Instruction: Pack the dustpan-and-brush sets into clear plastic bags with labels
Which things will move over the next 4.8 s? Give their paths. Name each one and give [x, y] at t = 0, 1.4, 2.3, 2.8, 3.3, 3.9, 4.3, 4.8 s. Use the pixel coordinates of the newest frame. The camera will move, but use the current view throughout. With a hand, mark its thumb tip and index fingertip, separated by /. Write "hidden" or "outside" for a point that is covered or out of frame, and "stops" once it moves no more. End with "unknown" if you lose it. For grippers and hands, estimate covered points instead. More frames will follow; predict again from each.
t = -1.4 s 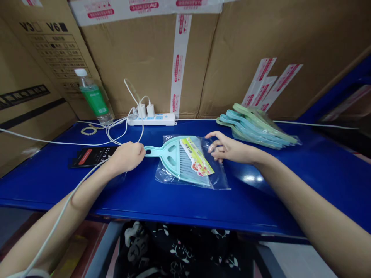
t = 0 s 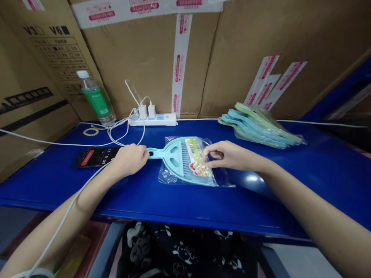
clear plastic bag with yellow label: [194, 162] [194, 162] [197, 173] [189, 169] [187, 169] [186, 167] [185, 167] [184, 163]
left hand: [144, 152]/[140, 159] [143, 150]/[140, 158] [166, 172]/[172, 178] [163, 161]/[170, 163] [171, 181]/[179, 180] [165, 176]/[168, 182] [172, 196]/[164, 184] [160, 181]/[154, 188]
right hand: [201, 167]/[205, 165] [208, 164]/[205, 145] [228, 156]/[221, 160] [207, 163]/[213, 166] [207, 175]/[214, 177] [202, 174]/[213, 182] [203, 182]/[213, 181] [200, 178]/[202, 183]

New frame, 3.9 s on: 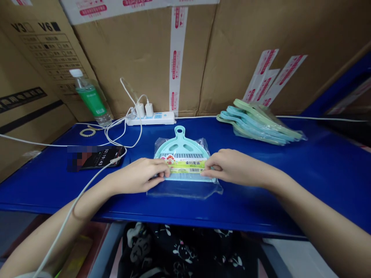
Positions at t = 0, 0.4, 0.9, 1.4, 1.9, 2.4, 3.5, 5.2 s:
left hand: [164, 177]/[166, 183] [170, 197]/[162, 185] [158, 182]/[152, 189] [166, 179]/[160, 179] [167, 174]/[159, 181] [167, 178]/[155, 185] [166, 172]/[160, 178] [169, 181]/[171, 187]
right hand: [201, 173]/[212, 181] [202, 181]/[212, 180] [199, 177]/[202, 183] [192, 186]/[202, 187] [196, 187]/[198, 189] [195, 176]/[204, 184] [195, 183]/[192, 175] [192, 196]/[183, 193]

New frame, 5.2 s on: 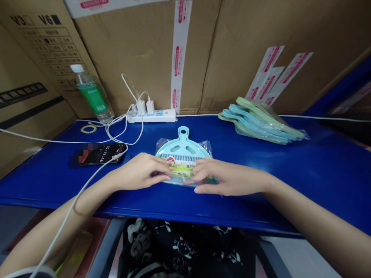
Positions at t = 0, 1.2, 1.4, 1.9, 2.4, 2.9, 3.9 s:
left hand: [170, 178]/[171, 184] [170, 171]/[168, 176] [170, 167]/[165, 168] [167, 161]/[164, 163] [163, 163]/[176, 166] [169, 170]/[180, 169] [151, 161]/[152, 170]
right hand: [192, 193]/[183, 190] [199, 174]/[196, 173] [202, 169]/[205, 174] [198, 168]/[202, 168] [211, 168]/[200, 171] [202, 171]/[181, 171] [219, 163]/[209, 176]

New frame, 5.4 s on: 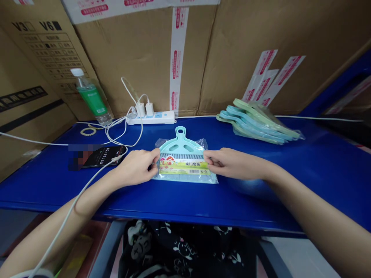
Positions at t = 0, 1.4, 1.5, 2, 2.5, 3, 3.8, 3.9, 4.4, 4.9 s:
left hand: [152, 166]/[153, 166] [148, 161]/[155, 170] [150, 162]/[154, 169] [159, 162]/[154, 165] [154, 161]/[157, 162] [156, 163]/[159, 164] [160, 158]/[157, 161] stops
right hand: [208, 167]/[215, 167] [200, 169]/[218, 177] [198, 166]/[217, 175] [206, 165]/[210, 164] [208, 163]/[207, 161] [211, 158]/[208, 157] [205, 152]/[200, 149] [205, 151]/[199, 146] [209, 159]/[195, 148] [210, 158]/[195, 150]

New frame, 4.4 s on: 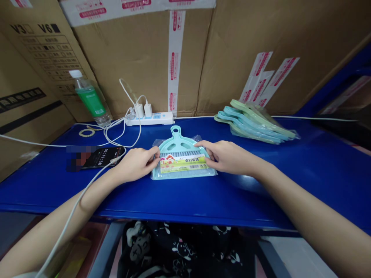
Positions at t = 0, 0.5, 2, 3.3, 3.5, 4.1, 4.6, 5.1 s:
left hand: [157, 160]/[156, 162] [157, 160]/[155, 163] [155, 159]/[160, 156] [156, 165]/[163, 154] [155, 163]/[162, 153] [162, 172]/[179, 168] [152, 164]/[163, 170] [155, 163]/[157, 167]
right hand: [206, 159]/[193, 149] [208, 158]/[193, 150] [204, 158]/[193, 152] [207, 165]/[191, 152] [207, 163]/[192, 153] [193, 169]/[178, 170] [218, 161]/[202, 171] [212, 162]/[210, 172]

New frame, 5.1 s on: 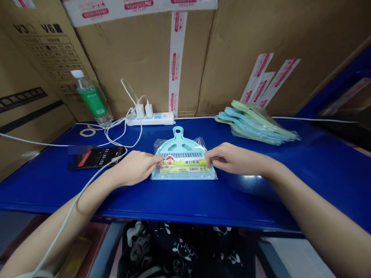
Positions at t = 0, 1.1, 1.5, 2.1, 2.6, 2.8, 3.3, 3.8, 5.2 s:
light blue dustpan-and-brush set: [181, 155] [180, 155] [180, 156] [185, 153] [184, 153] [184, 152] [183, 148] [185, 149] [185, 152]
clear plastic bag with yellow label: [183, 161] [182, 160] [179, 161] [188, 159] [187, 157] [187, 156] [188, 150] [189, 150] [190, 154]
left hand: [157, 163]/[158, 167] [158, 161]/[152, 164] [156, 158]/[149, 161] [154, 161]/[157, 163] [156, 164]/[158, 168] [162, 169]/[164, 171] [164, 174]/[175, 170] [156, 161]/[166, 156] [155, 154]/[154, 157]
right hand: [213, 162]/[211, 172] [197, 158]/[216, 159] [206, 152]/[210, 160] [202, 150]/[211, 158] [205, 146]/[199, 147] [203, 140]/[198, 137] [194, 147]/[189, 139] [199, 149]/[193, 135] [197, 161]/[192, 138]

